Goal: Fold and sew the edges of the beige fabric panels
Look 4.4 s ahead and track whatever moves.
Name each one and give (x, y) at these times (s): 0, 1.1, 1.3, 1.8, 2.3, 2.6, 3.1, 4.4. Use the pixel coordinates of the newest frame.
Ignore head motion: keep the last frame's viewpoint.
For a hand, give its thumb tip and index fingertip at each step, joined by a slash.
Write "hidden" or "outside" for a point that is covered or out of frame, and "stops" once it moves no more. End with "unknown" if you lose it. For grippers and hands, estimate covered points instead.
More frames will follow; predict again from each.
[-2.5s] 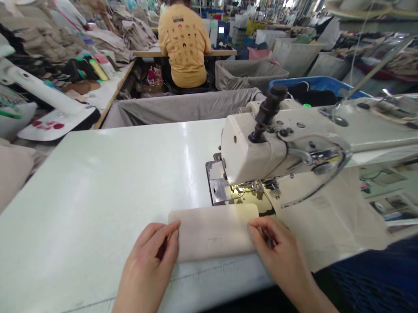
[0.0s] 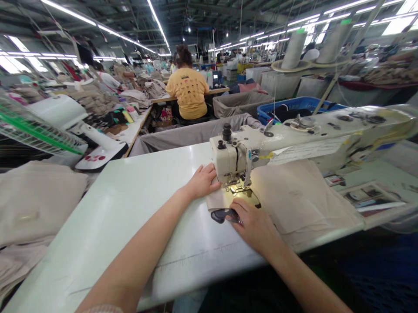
beige fabric panel: (217, 191) (210, 174) (211, 174) (210, 173) (212, 173) (204, 177) (205, 175) (197, 217)
left hand: (219, 183)/(221, 178) (223, 199)/(229, 195) (222, 199)/(229, 193) (221, 200)/(228, 192) (221, 198)/(228, 192) (223, 203)/(227, 196) (221, 198)/(226, 191) (220, 213)/(223, 209)
right hand: (233, 216)/(230, 213) (238, 215)/(228, 201) (236, 214)/(228, 202) (235, 214)/(228, 201) (237, 214)/(228, 201) (239, 215)/(229, 204) (242, 217)/(232, 207) (240, 216)/(233, 209)

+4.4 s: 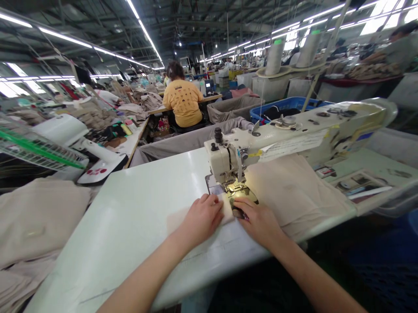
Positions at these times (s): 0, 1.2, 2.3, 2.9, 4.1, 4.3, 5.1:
beige fabric panel: (199, 217) (201, 212) (194, 194) (193, 193) (214, 209) (213, 210) (199, 213)
small dark thread snips: (239, 213) (237, 217) (235, 208) (236, 215) (256, 211) (251, 216) (243, 225)
left hand: (220, 213)/(223, 208) (224, 209)/(229, 201) (223, 197)/(227, 195) (222, 198)/(228, 193) (193, 201)/(188, 203) (191, 205)/(186, 207) (231, 212)/(232, 201)
right hand: (239, 214)/(233, 207) (234, 216)/(231, 209) (235, 209)/(228, 203) (237, 215)/(229, 205) (249, 208)/(240, 205) (244, 216)/(236, 215) (253, 225)/(235, 219)

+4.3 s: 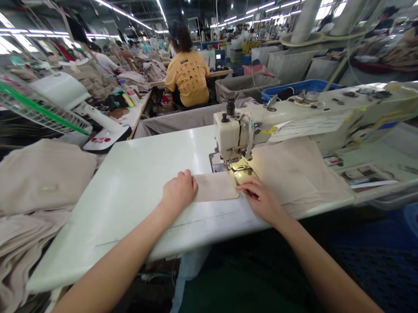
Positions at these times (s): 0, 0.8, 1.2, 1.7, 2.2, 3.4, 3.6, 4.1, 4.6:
beige fabric panel: (214, 186) (200, 187) (199, 183) (201, 183) (200, 176) (196, 164) (196, 181) (233, 208) (227, 193)
small dark thread snips: (250, 193) (241, 201) (239, 194) (239, 194) (238, 194) (236, 190) (238, 189) (241, 200) (235, 187)
left hand: (193, 179)/(187, 180) (230, 188)/(233, 179) (229, 184)/(231, 175) (229, 183)/(231, 175) (228, 191)/(231, 187) (222, 175)/(228, 169) (225, 180)/(227, 176) (229, 198)/(233, 190) (225, 182)/(228, 179)
right hand: (243, 192)/(236, 191) (250, 202)/(233, 195) (248, 196)/(232, 189) (248, 194)/(231, 188) (247, 194)/(231, 185) (245, 191)/(229, 181) (245, 191)/(230, 180) (245, 202)/(235, 195) (238, 187)/(230, 183)

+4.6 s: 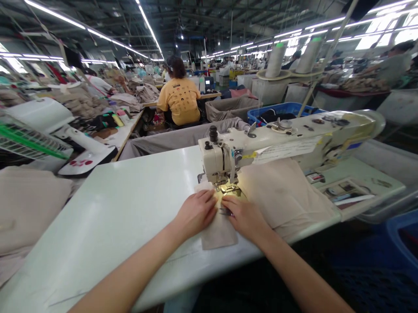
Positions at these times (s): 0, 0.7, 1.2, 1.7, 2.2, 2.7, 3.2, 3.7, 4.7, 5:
beige fabric panel: (217, 219) (217, 211) (215, 210) (216, 207) (211, 232) (212, 235) (219, 237) (219, 237) (217, 215) (216, 216)
small dark thread snips: (226, 211) (236, 217) (239, 213) (238, 213) (243, 212) (233, 219) (229, 222) (228, 222) (226, 215) (226, 217)
left hand: (215, 207)/(218, 202) (214, 207)/(219, 200) (213, 207)/(220, 199) (213, 207)/(219, 200) (213, 235)/(219, 228) (217, 216)/(220, 203) (220, 214)/(220, 203) (219, 213)/(221, 201) (216, 214)/(219, 206) (217, 215)/(222, 205)
right hand: (229, 211)/(220, 206) (237, 217)/(230, 213) (238, 212)/(233, 213) (237, 213)/(232, 213) (236, 209)/(234, 213) (230, 218)/(224, 213) (229, 224)/(222, 214) (228, 222)/(221, 213) (229, 216)/(222, 211) (230, 219)/(222, 211)

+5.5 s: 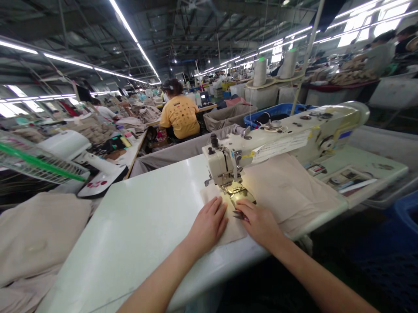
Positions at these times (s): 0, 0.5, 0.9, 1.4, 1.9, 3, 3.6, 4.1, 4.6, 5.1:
beige fabric panel: (225, 216) (215, 214) (192, 149) hidden hidden hidden hidden hidden hidden hidden
beige fabric panel: (287, 190) (287, 190) (287, 190) (293, 185) (292, 189) (276, 201) (227, 227) (215, 213) (211, 218) (212, 218)
small dark thread snips: (240, 215) (241, 215) (278, 204) (295, 211) (293, 211) (273, 227) (273, 241) (258, 213) (254, 220) (255, 221)
left hand: (225, 218)/(227, 205) (224, 245)/(229, 231) (212, 202)/(211, 193) (212, 201)/(212, 195) (211, 201)/(212, 194) (244, 224)/(252, 208) (203, 258)/(218, 248) (196, 222)/(196, 237) (196, 231)/(201, 240) (193, 228)/(197, 224)
right hand: (244, 216)/(235, 212) (240, 215)/(234, 213) (273, 205)/(262, 200) (287, 212)/(277, 212) (288, 212)/(280, 212) (280, 227)/(261, 224) (281, 237)/(260, 237) (243, 210)/(252, 211) (243, 218)/(239, 213) (246, 219)/(241, 218)

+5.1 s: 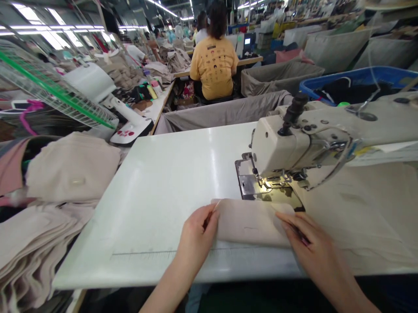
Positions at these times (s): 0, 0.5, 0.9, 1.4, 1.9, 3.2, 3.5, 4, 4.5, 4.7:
beige fabric panel: (250, 222) (252, 225) (252, 225) (251, 225) (250, 223) (247, 221) (248, 220) (250, 195) (248, 187) (248, 186)
small dark thread snips: (298, 232) (301, 235) (300, 232) (299, 230) (299, 229) (298, 221) (289, 225) (274, 225) (268, 218) (267, 218)
left hand: (216, 213)/(219, 208) (215, 219)/(223, 217) (214, 219)/(222, 216) (213, 216)/(221, 214) (214, 215)/(221, 215) (218, 213)/(219, 212) (217, 213)/(220, 209) (252, 182)/(246, 170) (252, 174)/(252, 167) (251, 173)/(253, 167)
right hand: (285, 225)/(276, 218) (285, 227)/(278, 220) (284, 225)/(278, 220) (283, 224)/(277, 219) (283, 223)/(277, 216) (284, 211)/(281, 218) (292, 223)/(280, 216) (271, 223)/(267, 214) (268, 217)/(264, 210) (269, 216)/(264, 209)

